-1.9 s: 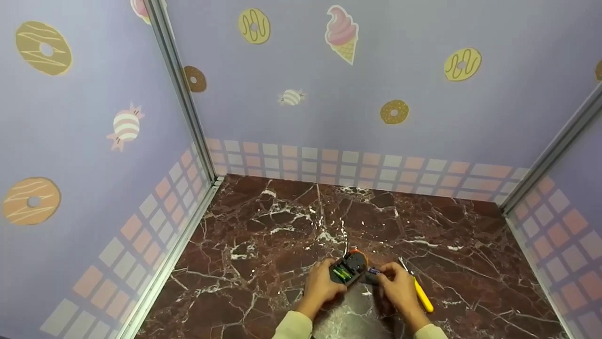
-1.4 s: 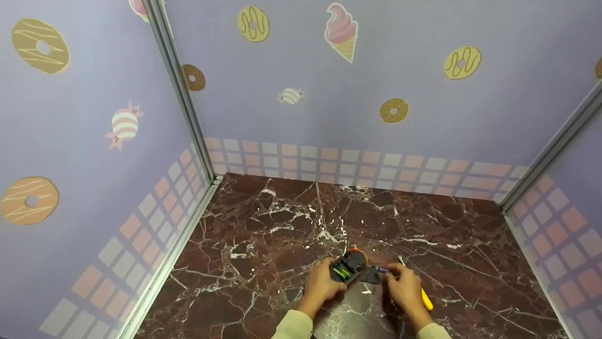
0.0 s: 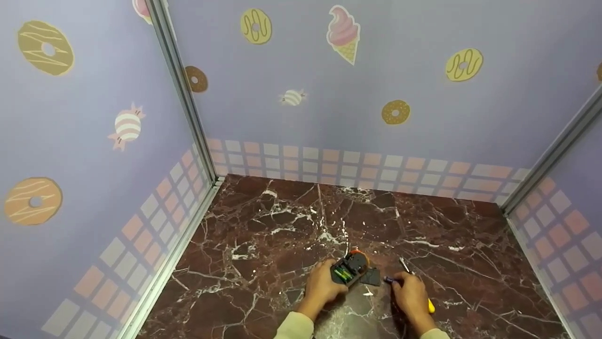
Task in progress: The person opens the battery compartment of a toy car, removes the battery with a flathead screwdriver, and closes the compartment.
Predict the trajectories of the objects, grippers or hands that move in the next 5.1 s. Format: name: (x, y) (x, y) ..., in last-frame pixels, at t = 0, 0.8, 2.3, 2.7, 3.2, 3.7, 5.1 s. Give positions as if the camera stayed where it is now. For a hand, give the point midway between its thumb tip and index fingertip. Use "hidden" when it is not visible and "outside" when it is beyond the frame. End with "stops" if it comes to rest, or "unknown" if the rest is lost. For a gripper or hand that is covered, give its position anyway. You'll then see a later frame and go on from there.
green battery: (345, 273) (345, 273) (345, 273) (345, 273) (345, 273) (346, 272) (362, 274)
right hand: (391, 275) (392, 278) (363, 269) (351, 272) (346, 272) (346, 269) (364, 269)

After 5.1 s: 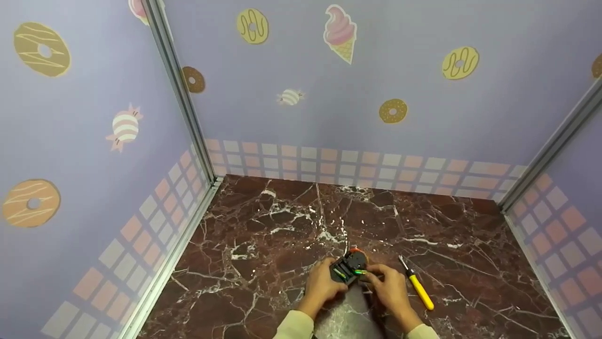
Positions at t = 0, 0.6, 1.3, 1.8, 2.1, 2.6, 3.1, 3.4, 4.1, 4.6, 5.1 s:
green battery: (361, 272) (377, 275) (384, 283) (386, 285) (386, 286) stops
right hand: (363, 267) (380, 271) (387, 277) (388, 281) (389, 283) (389, 284) (389, 281) (382, 276) (360, 272) (353, 271) (346, 272)

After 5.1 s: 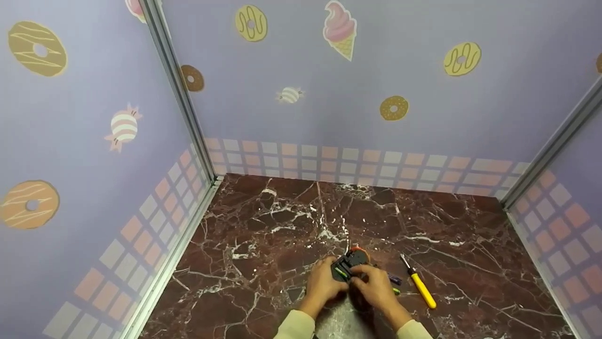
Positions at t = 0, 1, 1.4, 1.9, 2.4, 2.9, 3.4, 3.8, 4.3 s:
green battery: (340, 271) (340, 272) (340, 270) (341, 270) (346, 272) (352, 273) (365, 275) (374, 281) (380, 288)
right hand: (347, 271) (342, 271) (342, 266) (341, 267) (345, 268) (353, 268) (365, 271) (374, 276) (379, 283)

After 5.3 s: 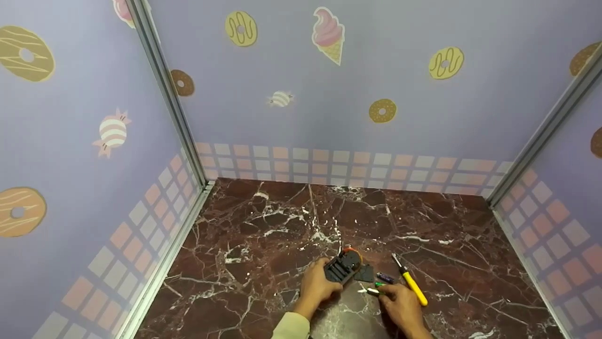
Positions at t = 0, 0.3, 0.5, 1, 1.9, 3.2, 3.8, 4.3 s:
right hand: (376, 289) (375, 289) (376, 289) (373, 277) (345, 272) (343, 270) stops

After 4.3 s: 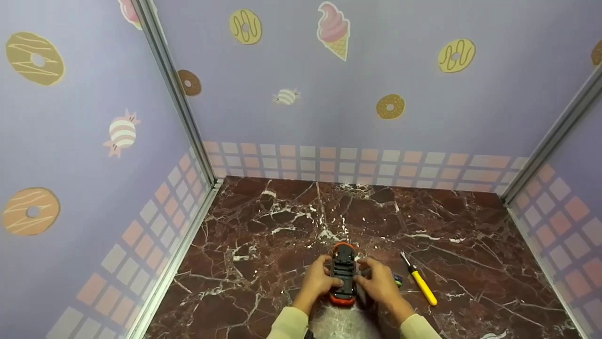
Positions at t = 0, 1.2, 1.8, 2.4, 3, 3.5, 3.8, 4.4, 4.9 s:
black battery cover: (371, 272) (371, 272) (368, 267) (370, 265) (365, 260) (356, 260) (350, 264) (344, 267) (341, 268)
right hand: (352, 265) (365, 261) (366, 260) (368, 256) (365, 251) (357, 251) (350, 253) (344, 257) (341, 258)

